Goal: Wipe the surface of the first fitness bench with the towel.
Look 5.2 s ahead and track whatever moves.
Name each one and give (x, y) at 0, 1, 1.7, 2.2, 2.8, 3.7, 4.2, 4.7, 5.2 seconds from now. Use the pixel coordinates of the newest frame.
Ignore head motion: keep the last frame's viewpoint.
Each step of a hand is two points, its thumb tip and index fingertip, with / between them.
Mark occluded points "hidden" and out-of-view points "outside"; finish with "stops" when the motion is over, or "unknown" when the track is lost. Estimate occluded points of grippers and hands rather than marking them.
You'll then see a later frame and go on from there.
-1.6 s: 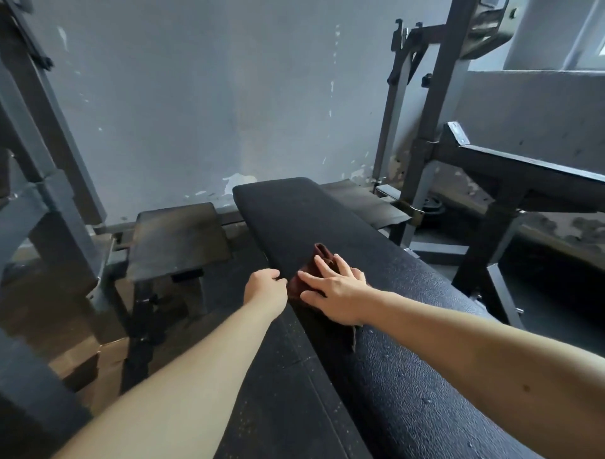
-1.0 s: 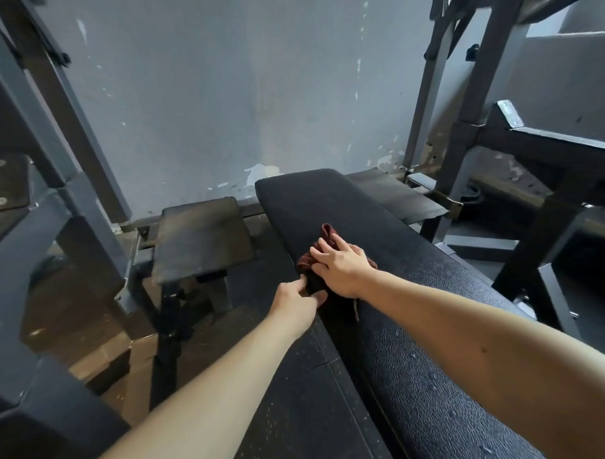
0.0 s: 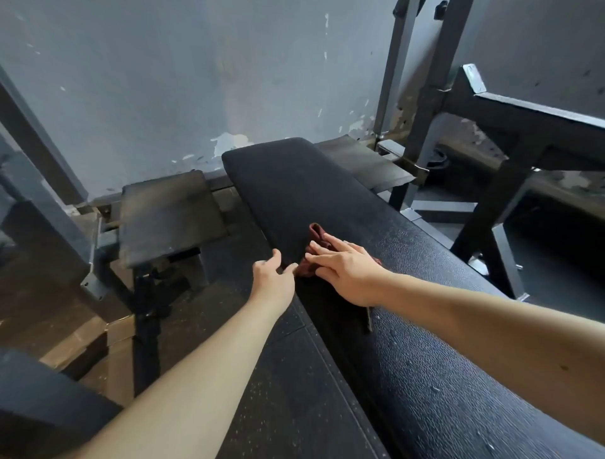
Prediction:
dark red-brown towel: (320, 253) (348, 229) (377, 231) (403, 223) (376, 239) (389, 236) (415, 235) (363, 274) (342, 290)
left hand: (290, 261)/(272, 246) (310, 270)/(280, 260) (309, 271)/(280, 258) (310, 271)/(280, 259) (295, 270)/(279, 259) (295, 272)/(278, 260) (292, 274)/(281, 265) (296, 271)/(279, 258) (299, 268)/(278, 262)
right hand: (318, 266)/(305, 251) (338, 242)/(336, 228) (368, 240)/(366, 227) (393, 233)/(395, 228) (370, 250)/(365, 235) (380, 252)/(383, 243) (408, 250)/(406, 249) (353, 290)/(350, 270) (333, 304)/(331, 277)

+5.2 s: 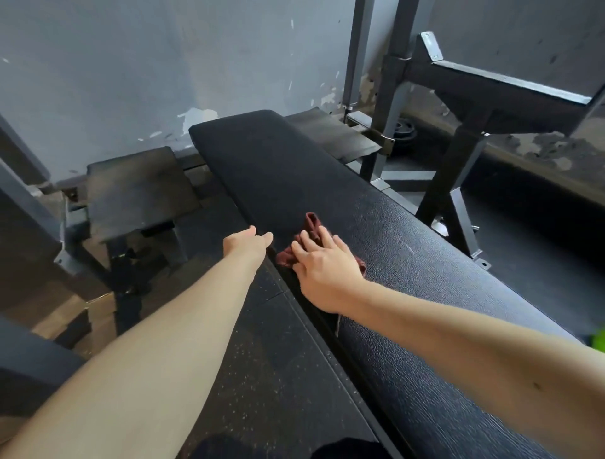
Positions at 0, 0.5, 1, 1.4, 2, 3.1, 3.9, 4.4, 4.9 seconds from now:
dark red-brown towel: (306, 246) (320, 229) (343, 216) (318, 255) (342, 238) (383, 226) (316, 259) (383, 228) (383, 235)
left hand: (267, 230)/(249, 226) (267, 230)/(249, 225) (288, 250)/(264, 246) (291, 253)/(267, 248) (292, 254)/(268, 249) (293, 257)/(266, 250) (280, 258)/(269, 235) (318, 264)/(279, 240) (318, 265)/(282, 249)
right hand: (298, 258)/(297, 236) (311, 245)/(311, 224) (336, 231)/(336, 213) (313, 272)/(307, 250) (336, 254)/(334, 234) (374, 241)/(373, 231) (307, 275)/(302, 252) (377, 239)/(375, 223) (376, 246)/(377, 227)

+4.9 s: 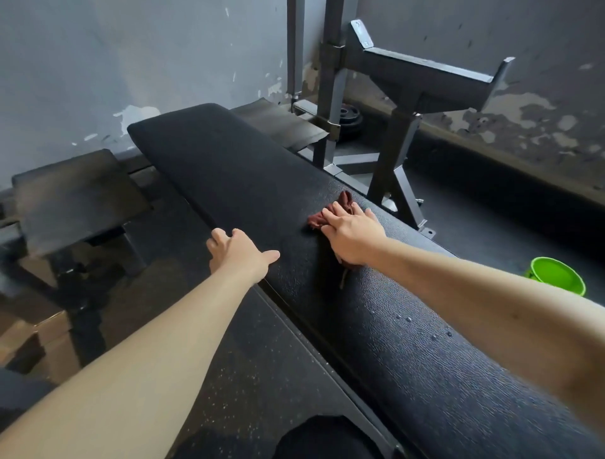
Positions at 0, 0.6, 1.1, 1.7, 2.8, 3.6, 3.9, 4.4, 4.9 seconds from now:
dark red-brown towel: (332, 213) (339, 235) (359, 209) (348, 233) (311, 299) (357, 263) (377, 214) (382, 279) (402, 231)
left hand: (274, 248)/(238, 238) (274, 252)/(249, 242) (283, 259)/(255, 247) (282, 258)/(253, 244) (270, 267)/(253, 245) (321, 282)/(292, 258) (321, 285)/(293, 263) (328, 289)/(301, 262) (342, 301)/(305, 269)
right hand: (326, 224)/(326, 207) (329, 250)/(333, 230) (351, 226)/(352, 215) (340, 246)/(339, 224) (304, 321)/(298, 287) (350, 278)/(347, 253) (370, 226)/(370, 214) (374, 298)/(374, 274) (395, 237)/(399, 226)

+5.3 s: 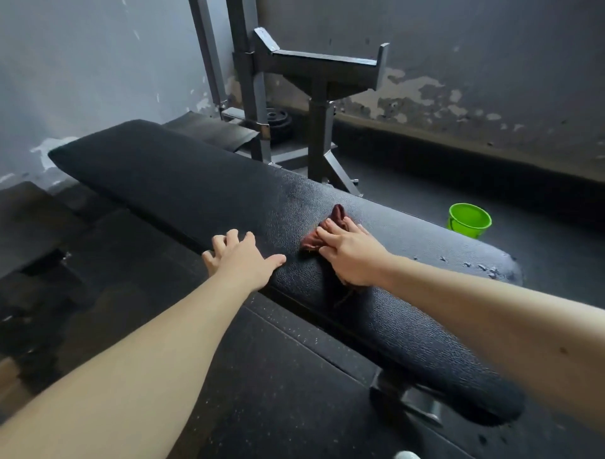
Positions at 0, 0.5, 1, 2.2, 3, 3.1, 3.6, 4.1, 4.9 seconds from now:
dark red-brown towel: (327, 232) (342, 206) (318, 238) (309, 292) (332, 283) (346, 254) (334, 285) (369, 267) (366, 238)
left hand: (284, 251)/(249, 232) (284, 252)/(250, 234) (263, 257)/(255, 242) (278, 266)/(280, 259) (308, 253)/(309, 240) (319, 230)/(320, 216) (310, 270)/(318, 260) (302, 255)/(291, 238) (337, 265)/(303, 238)
right hand: (323, 246)/(320, 225) (333, 220)/(337, 212) (312, 254)/(309, 232) (301, 287)/(296, 264) (359, 274)/(354, 260) (372, 245)/(370, 232) (349, 310)/(335, 292) (366, 282)/(356, 248) (361, 254)/(359, 229)

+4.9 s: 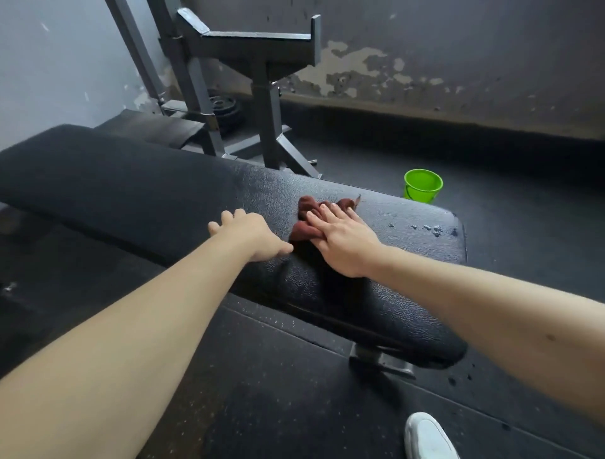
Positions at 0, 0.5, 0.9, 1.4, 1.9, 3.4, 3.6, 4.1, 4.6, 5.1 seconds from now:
dark red-brown towel: (317, 217) (314, 181) (340, 215) (356, 206) (349, 186) (332, 270) (306, 246) (295, 253) (345, 304) (379, 292)
left hand: (291, 248)/(255, 226) (301, 251)/(265, 230) (300, 251)/(263, 230) (301, 251)/(266, 230) (322, 248)/(291, 229) (290, 259)/(270, 243) (277, 261)/(263, 254) (260, 283)/(253, 276) (290, 284)/(281, 281) (319, 274)/(312, 269)
right hand: (313, 233)/(309, 209) (296, 193)/(308, 177) (327, 225)/(332, 206) (353, 215)/(352, 203) (346, 191)/(349, 194) (318, 296)/(312, 262) (293, 269)/(287, 241) (292, 274)/(278, 255) (351, 327)/(326, 306) (390, 323)/(362, 303)

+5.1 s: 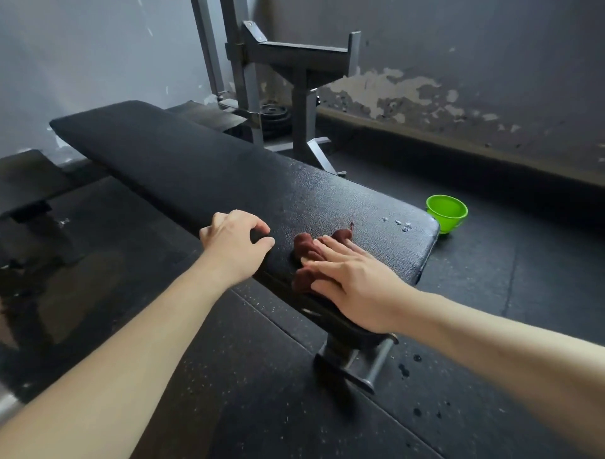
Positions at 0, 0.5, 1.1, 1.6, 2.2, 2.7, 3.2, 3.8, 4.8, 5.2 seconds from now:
dark red-brown towel: (315, 256) (341, 229) (371, 194) (365, 204) (388, 216) (394, 243) (400, 225) (366, 236) (311, 273) (309, 224)
left hand: (271, 233)/(268, 229) (293, 227)/(290, 222) (322, 236)/(308, 220) (329, 236)/(315, 220) (356, 248)/(340, 229) (355, 246)/(340, 228) (347, 252)/(337, 233) (314, 270)/(307, 254) (268, 258)/(262, 244) (256, 252)/(251, 240)
right hand: (312, 281)/(302, 267) (330, 242)/(326, 226) (360, 202)/(360, 204) (354, 212)/(349, 208) (378, 226)/(371, 214) (384, 260)/(381, 237) (388, 237)/(384, 225) (356, 250)/(349, 232) (309, 296)/(299, 271) (301, 241)/(298, 221)

